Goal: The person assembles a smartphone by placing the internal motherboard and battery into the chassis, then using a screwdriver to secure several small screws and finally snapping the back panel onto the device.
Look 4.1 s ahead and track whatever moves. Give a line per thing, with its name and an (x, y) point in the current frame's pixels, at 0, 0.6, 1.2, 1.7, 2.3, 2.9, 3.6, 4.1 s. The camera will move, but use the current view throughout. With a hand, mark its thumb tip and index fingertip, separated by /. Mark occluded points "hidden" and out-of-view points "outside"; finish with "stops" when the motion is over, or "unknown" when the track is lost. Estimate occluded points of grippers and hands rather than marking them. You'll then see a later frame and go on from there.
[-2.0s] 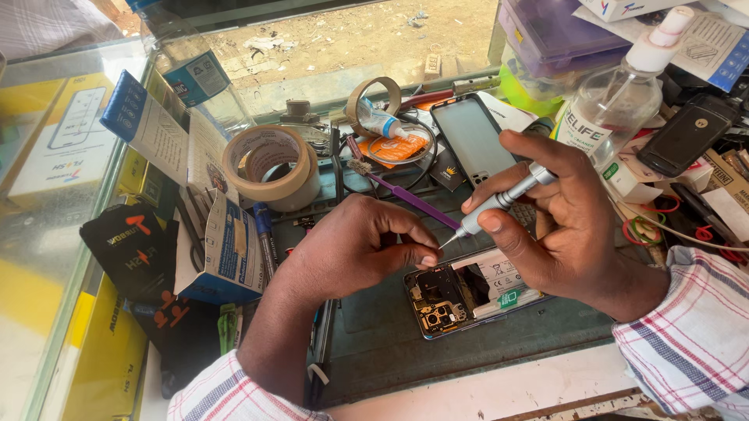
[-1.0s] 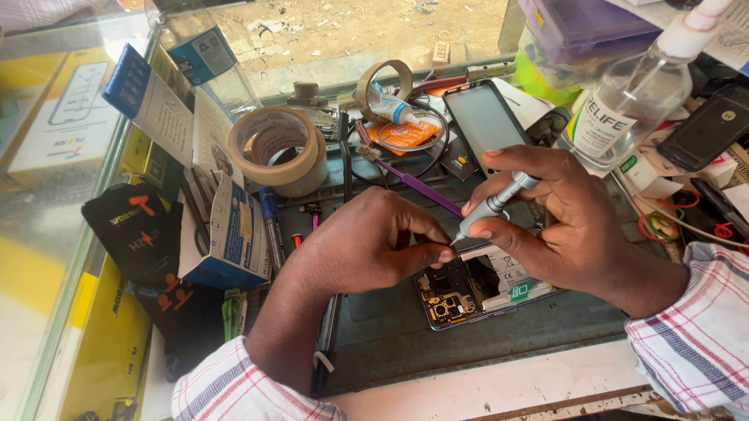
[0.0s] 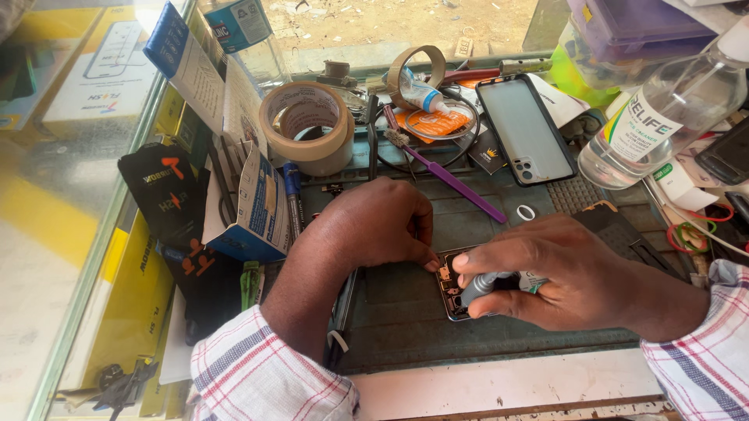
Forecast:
grey precision screwdriver: (477, 288) (469, 294) (471, 291) (474, 287) (483, 284) (476, 289) (536, 246) (576, 257)
right hand: (478, 318)/(467, 262) (484, 321)/(454, 265) (493, 309)/(464, 263) (488, 305)/(454, 247) (477, 315)/(445, 257) (488, 317)/(455, 252) (536, 281)/(496, 215) (589, 291)/(528, 261)

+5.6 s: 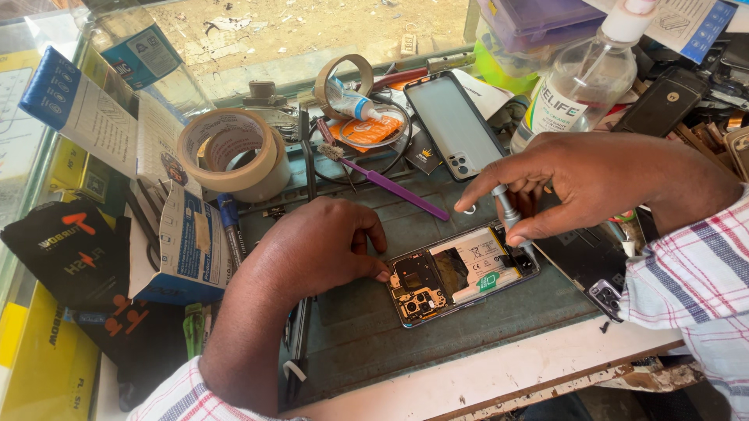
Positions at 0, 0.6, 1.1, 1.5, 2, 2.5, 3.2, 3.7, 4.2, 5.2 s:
grey precision screwdriver: (510, 218) (489, 185) (460, 194) (473, 175) (486, 166) (489, 165) (488, 164) (482, 166) (463, 185) (411, 232)
left hand: (383, 282)/(375, 252) (414, 276)/(413, 247) (427, 268)/(428, 254) (414, 250)/(413, 242) (423, 231)/(403, 244) (422, 225)/(418, 238) (419, 218)/(417, 236) (420, 223)/(420, 238) (415, 216)/(419, 216) (381, 286)/(368, 270)
right hand: (517, 243)/(458, 208) (486, 213)/(451, 152) (455, 224)/(429, 149) (464, 199)/(461, 118) (476, 191)/(485, 102) (478, 190)/(489, 102) (480, 192)/(489, 100) (485, 194)/(482, 102) (465, 206)/(451, 122) (417, 252)/(386, 184)

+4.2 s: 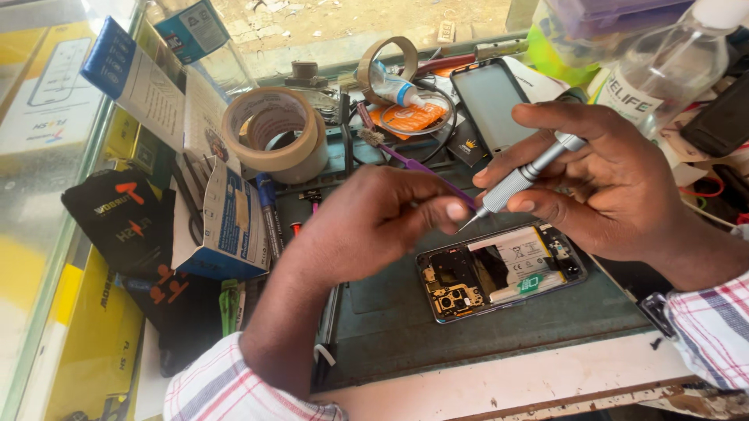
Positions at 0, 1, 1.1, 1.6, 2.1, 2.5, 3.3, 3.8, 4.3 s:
grey precision screwdriver: (522, 178) (458, 223) (455, 224) (448, 229) (445, 238) (450, 234) (452, 225) (450, 226) (446, 234)
left hand: (466, 208)/(467, 207) (416, 276)/(403, 259) (416, 277)/(404, 260) (415, 275)/(406, 262) (418, 276)/(406, 262) (416, 277)/(404, 260) (415, 274)/(408, 265) (416, 277)/(404, 259) (412, 262)/(403, 248)
right hand: (520, 200)/(516, 108) (461, 245)/(437, 172) (456, 247)/(432, 174) (456, 253)/(422, 176) (455, 259)/(429, 193) (443, 263)/(417, 188) (449, 252)/(422, 176) (456, 251)/(426, 173) (444, 258)/(416, 185)

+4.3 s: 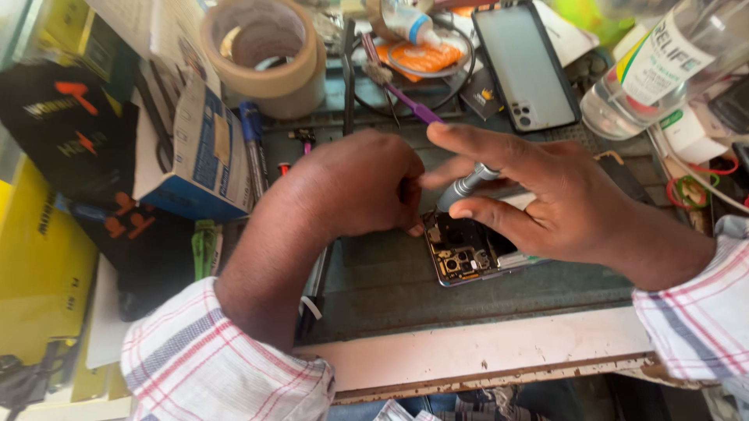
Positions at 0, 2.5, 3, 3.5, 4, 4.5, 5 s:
grey precision screwdriver: (463, 187) hidden hidden hidden (731, 10) (565, 117) (616, 155)
right hand: (455, 216)/(439, 125) (633, 100)/(649, 50) (629, 110)/(638, 71) (641, 98)/(640, 70) (636, 79)/(627, 62) (551, 161)/(556, 122) (623, 197)/(606, 170)

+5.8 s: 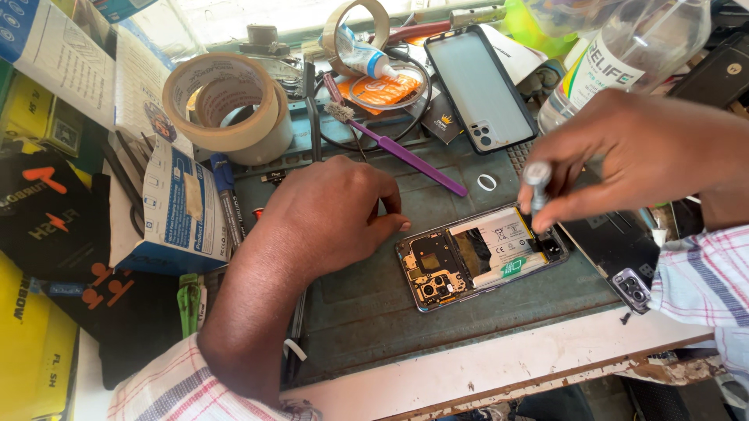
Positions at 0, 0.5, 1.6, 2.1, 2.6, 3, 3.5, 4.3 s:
grey precision screwdriver: (538, 194) (536, 197) (538, 187) (536, 199) (536, 192) (531, 167) (512, 162) (519, 157)
left hand: (402, 226)/(390, 214) (400, 225)/(392, 212) (402, 222)/(391, 211) (402, 224)/(392, 210) (405, 227)/(394, 212) (423, 228)/(432, 202) (446, 237)/(461, 217) (443, 227)/(452, 218)
right hand: (550, 221)/(535, 207) (550, 225)/(545, 208) (554, 218)/(536, 196) (550, 225)/(532, 211) (549, 218)/(541, 198) (539, 196)/(519, 173) (513, 180)/(510, 148) (520, 178)/(523, 144)

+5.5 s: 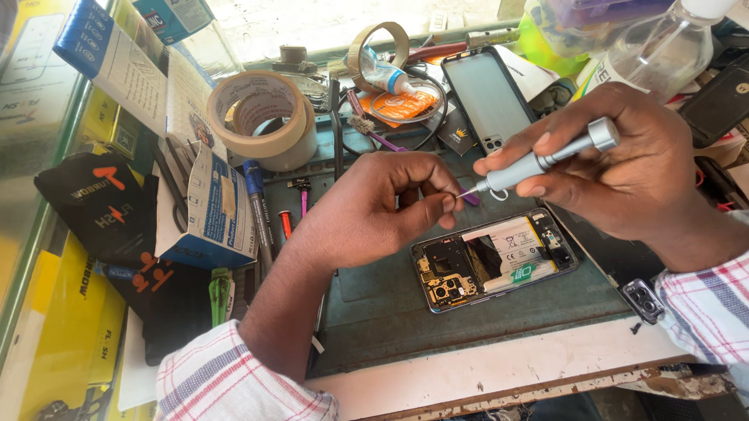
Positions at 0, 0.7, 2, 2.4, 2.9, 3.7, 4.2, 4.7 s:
grey precision screwdriver: (541, 163) (486, 221) (465, 243) (456, 251) stops
left hand: (439, 208)/(456, 208) (417, 233)/(414, 218) (410, 255)/(394, 237) stops
right hand: (536, 181)/(546, 142) (484, 247)/(472, 189) (467, 269)/(433, 206) (481, 273)/(436, 204) (470, 275)/(431, 214) (476, 276)/(433, 216) (469, 281)/(424, 221) (466, 280)/(422, 219)

